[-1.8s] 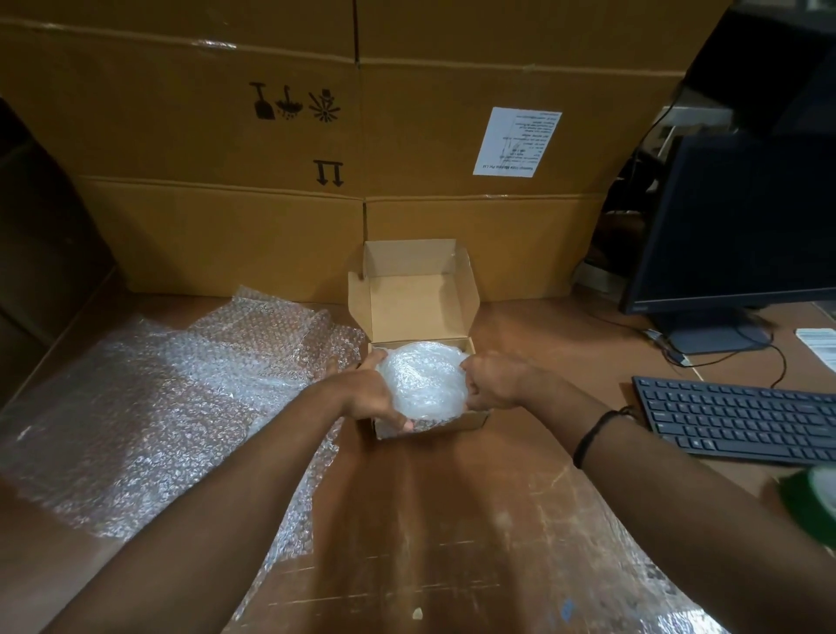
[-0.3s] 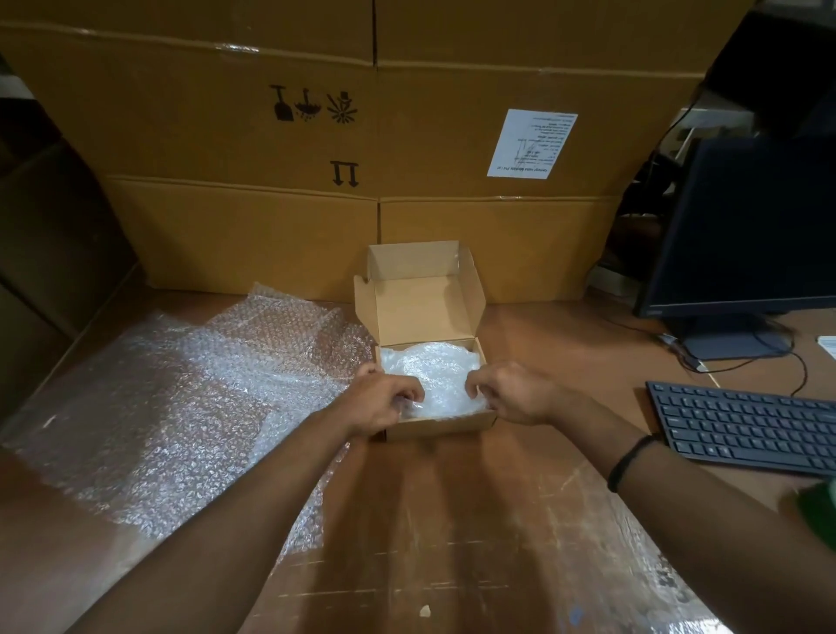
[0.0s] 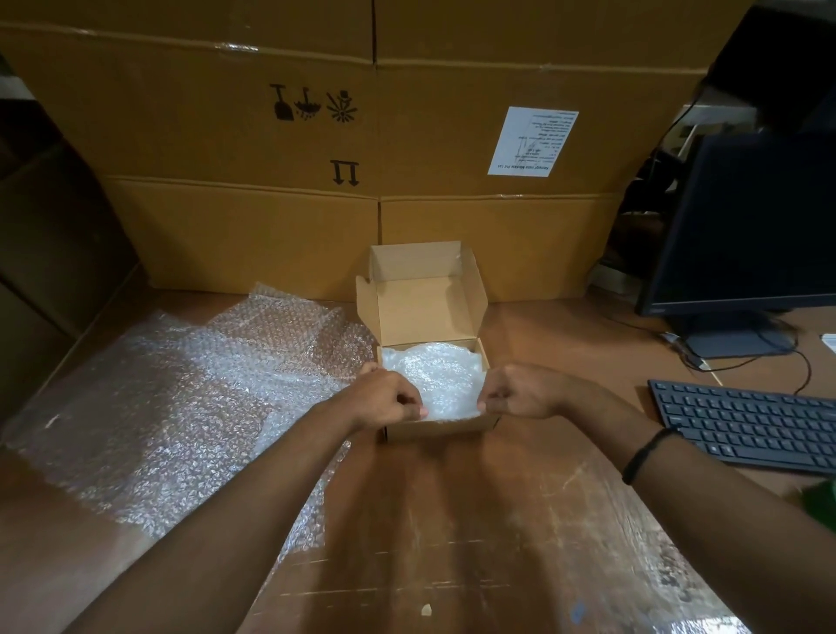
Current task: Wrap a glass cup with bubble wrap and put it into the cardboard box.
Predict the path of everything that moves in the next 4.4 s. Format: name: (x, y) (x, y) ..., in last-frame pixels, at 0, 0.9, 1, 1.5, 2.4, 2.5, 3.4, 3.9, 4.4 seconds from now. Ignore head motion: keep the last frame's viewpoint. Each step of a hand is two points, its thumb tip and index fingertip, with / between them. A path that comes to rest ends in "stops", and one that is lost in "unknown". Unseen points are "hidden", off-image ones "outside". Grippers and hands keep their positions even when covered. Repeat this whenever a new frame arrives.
left hand: (429, 405)/(421, 411) (427, 399)/(413, 403) (428, 399)/(416, 401) (440, 406)/(411, 408) (404, 418)/(413, 413) (404, 417)/(412, 414) (403, 410)/(406, 411) (397, 404)/(400, 411) (393, 409)/(394, 414)
right hand: (482, 407)/(484, 413) (495, 410)/(463, 405) (484, 417)/(458, 411) (473, 425)/(455, 412) (482, 427)/(447, 413) (483, 429)/(451, 411) (507, 402)/(480, 414) (489, 416)/(459, 428) (483, 409)/(454, 426)

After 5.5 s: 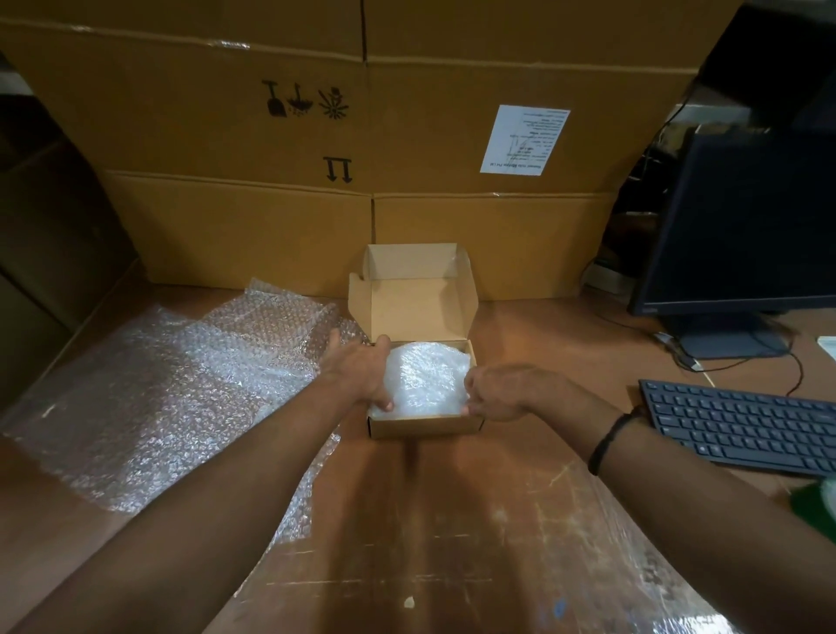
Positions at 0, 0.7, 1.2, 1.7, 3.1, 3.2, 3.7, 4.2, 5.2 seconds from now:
left hand: (397, 406)/(383, 351) (389, 402)/(390, 341) (403, 411)/(388, 344) (407, 414)/(409, 342) (418, 410)/(388, 345) (417, 406)/(388, 345) (424, 407)/(389, 345) (420, 413)/(392, 345) (403, 416)/(389, 344)
right hand: (463, 409)/(479, 401) (466, 404)/(447, 350) (471, 413)/(458, 351) (458, 407)/(432, 352) (432, 412)/(451, 376) (431, 411)/(453, 375) (427, 414)/(451, 376) (428, 419)/(452, 370) (459, 412)/(454, 366)

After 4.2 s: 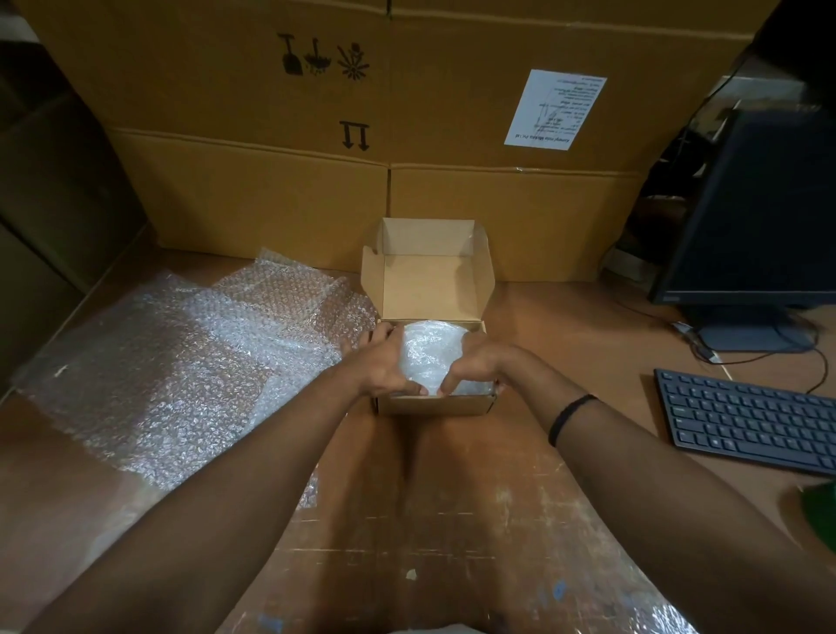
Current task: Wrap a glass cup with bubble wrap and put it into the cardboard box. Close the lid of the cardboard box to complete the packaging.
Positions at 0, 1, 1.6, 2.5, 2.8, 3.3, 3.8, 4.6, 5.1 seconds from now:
small cardboard box with hinged lid: (432, 345) (433, 346) (433, 341) (438, 358) (439, 370) (435, 385) stops
left hand: (429, 391)/(403, 321) (411, 393)/(400, 321) (355, 245)/(378, 265) (378, 286)/(403, 298) (376, 322)/(400, 318) (389, 338)/(403, 332) (408, 359)/(405, 328) (409, 392)/(408, 360) (414, 392)/(407, 351)
right hand: (437, 397)/(463, 350) (468, 392)/(465, 346) (504, 248)/(479, 274) (498, 278)/(471, 297) (488, 308)/(470, 322) (475, 349)/(474, 331) (461, 357)/(468, 329) (471, 403)/(482, 365) (473, 391)/(485, 352)

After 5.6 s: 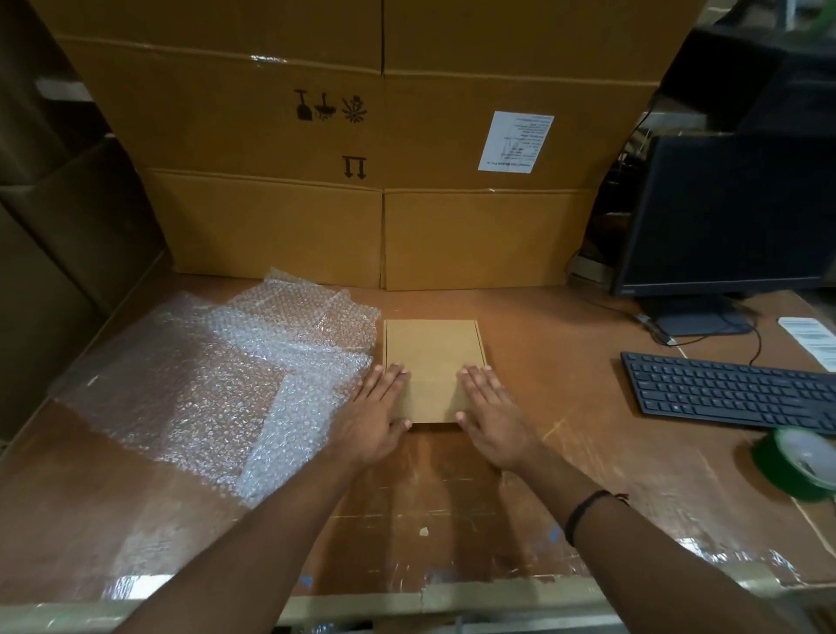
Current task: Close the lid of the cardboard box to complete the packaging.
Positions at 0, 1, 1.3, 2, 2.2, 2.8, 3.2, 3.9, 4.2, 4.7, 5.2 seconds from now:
small cardboard box with hinged lid: (432, 371) (435, 345) (435, 338) (434, 343) (434, 346) (433, 346) (432, 347) (435, 355) (433, 377) (431, 326) (431, 309)
left hand: (412, 420)/(399, 364) (388, 295)/(380, 326) (391, 285)/(380, 309) (390, 287)/(379, 298) (391, 307)/(395, 297) (390, 333)/(384, 301) (390, 339)/(382, 302) (395, 384)/(398, 335) (392, 420)/(391, 387) (387, 366)/(391, 344) (389, 340)/(397, 321)
right hand: (457, 411)/(465, 366) (482, 319)/(482, 333) (476, 311)/(477, 324) (486, 297)/(484, 314) (483, 318)/(477, 321) (433, 375)/(428, 325) (431, 332)/(443, 304) (456, 375)/(480, 347) (459, 415)/(469, 391) (458, 361)/(467, 345) (456, 333)/(460, 322)

